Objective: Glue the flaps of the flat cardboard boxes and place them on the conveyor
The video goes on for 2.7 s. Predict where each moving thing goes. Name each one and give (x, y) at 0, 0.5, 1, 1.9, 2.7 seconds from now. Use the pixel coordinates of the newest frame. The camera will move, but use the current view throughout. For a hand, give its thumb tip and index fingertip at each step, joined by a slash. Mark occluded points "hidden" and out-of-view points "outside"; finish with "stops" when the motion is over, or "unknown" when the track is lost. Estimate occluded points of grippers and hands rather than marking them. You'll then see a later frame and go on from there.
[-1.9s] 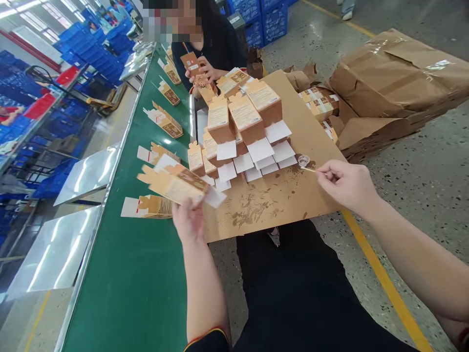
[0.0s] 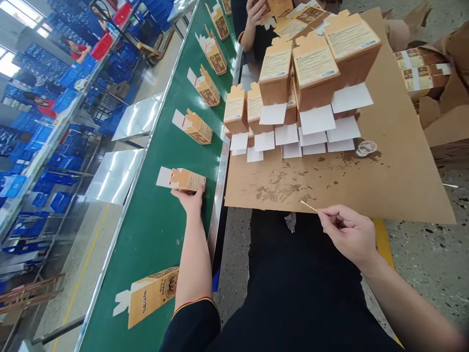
cotton swab: (311, 207) (336, 205) (334, 205) (283, 195) (310, 203)
tan printed carton: (186, 180) (188, 158) stops
tan printed carton: (235, 110) (235, 110) (225, 108) (256, 170) (268, 174)
left hand: (203, 181)/(181, 183) (187, 176)/(169, 173) (222, 124)/(223, 129) (264, 176)/(248, 165) (269, 186)/(247, 170)
right hand: (317, 212)/(317, 220) (345, 210)/(343, 218) (346, 213)/(340, 220) (285, 198)/(286, 205) (318, 209)/(318, 218)

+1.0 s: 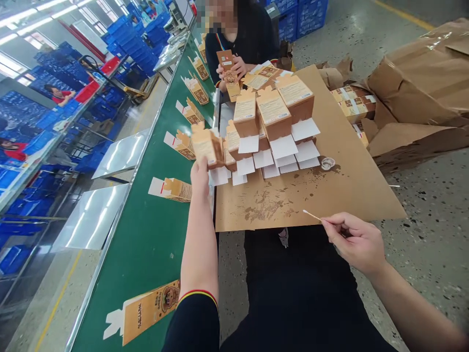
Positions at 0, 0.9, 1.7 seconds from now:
cotton swab: (314, 216) (271, 213) (295, 216)
tan printed carton: (207, 147) (239, 195) (250, 197)
left hand: (206, 155)/(208, 159) (250, 197)/(235, 188) (257, 206)/(234, 193)
right hand: (324, 222)/(322, 229) (274, 215)/(276, 221) (302, 222)/(304, 230)

